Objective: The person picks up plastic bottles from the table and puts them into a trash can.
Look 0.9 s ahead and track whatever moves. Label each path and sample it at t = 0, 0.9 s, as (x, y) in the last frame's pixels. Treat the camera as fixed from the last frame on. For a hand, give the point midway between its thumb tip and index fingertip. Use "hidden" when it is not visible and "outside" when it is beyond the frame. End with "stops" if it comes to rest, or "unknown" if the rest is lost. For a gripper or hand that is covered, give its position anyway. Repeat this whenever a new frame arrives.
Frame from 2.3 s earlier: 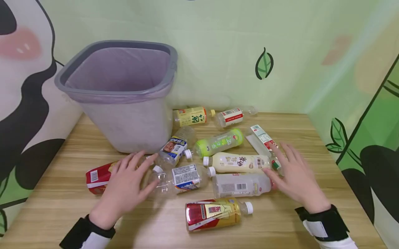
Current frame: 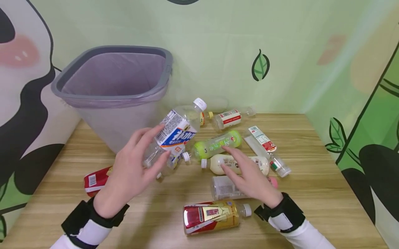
clear bottle with blue and white label: (174, 133) (141, 47)
left hand: (166, 139) (136, 55)
right hand: (218, 153) (195, 138)

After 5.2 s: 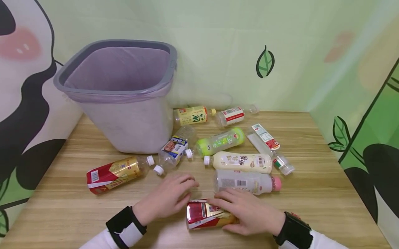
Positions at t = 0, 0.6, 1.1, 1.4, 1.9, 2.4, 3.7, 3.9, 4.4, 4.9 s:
red and gold labeled bottle: (212, 214) (208, 208) (209, 185) (210, 174) (212, 155) (211, 150) (196, 138) (193, 131) (177, 73) (128, 32)
left hand: (194, 185) (187, 176) (182, 160) (180, 148) (186, 138) (197, 135) (193, 130) (190, 122) (172, 66) (130, 25)
right hand: (212, 208) (206, 203) (209, 182) (211, 170) (216, 150) (217, 151) (216, 151) (215, 151) stops

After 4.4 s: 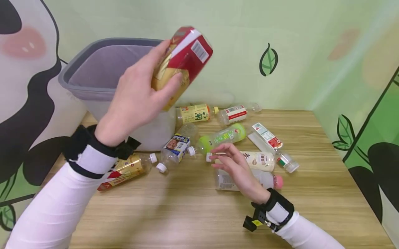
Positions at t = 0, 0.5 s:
red and gold labeled bottle: (179, 71) (131, 30)
left hand: (175, 63) (133, 23)

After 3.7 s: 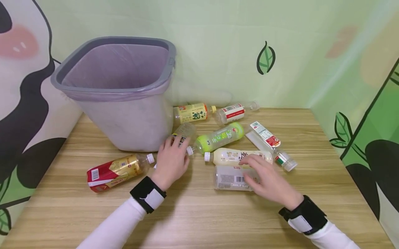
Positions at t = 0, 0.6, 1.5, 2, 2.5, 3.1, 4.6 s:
clear bottle with blue portrait label: (179, 140) (178, 141) (174, 147) (174, 151) (173, 151) (173, 150) (163, 88)
left hand: (187, 144) (184, 145) (179, 151) (181, 152) (181, 150) (179, 148) (174, 81)
right hand: (236, 166) (231, 164) (223, 162) (215, 161) (218, 157) (220, 153) (213, 151)

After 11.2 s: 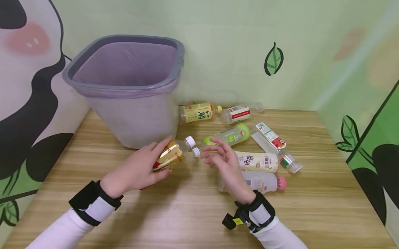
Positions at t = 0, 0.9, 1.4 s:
red and gold labeled bottle: (162, 159) (167, 110) (131, 49)
left hand: (171, 152) (169, 97) (129, 39)

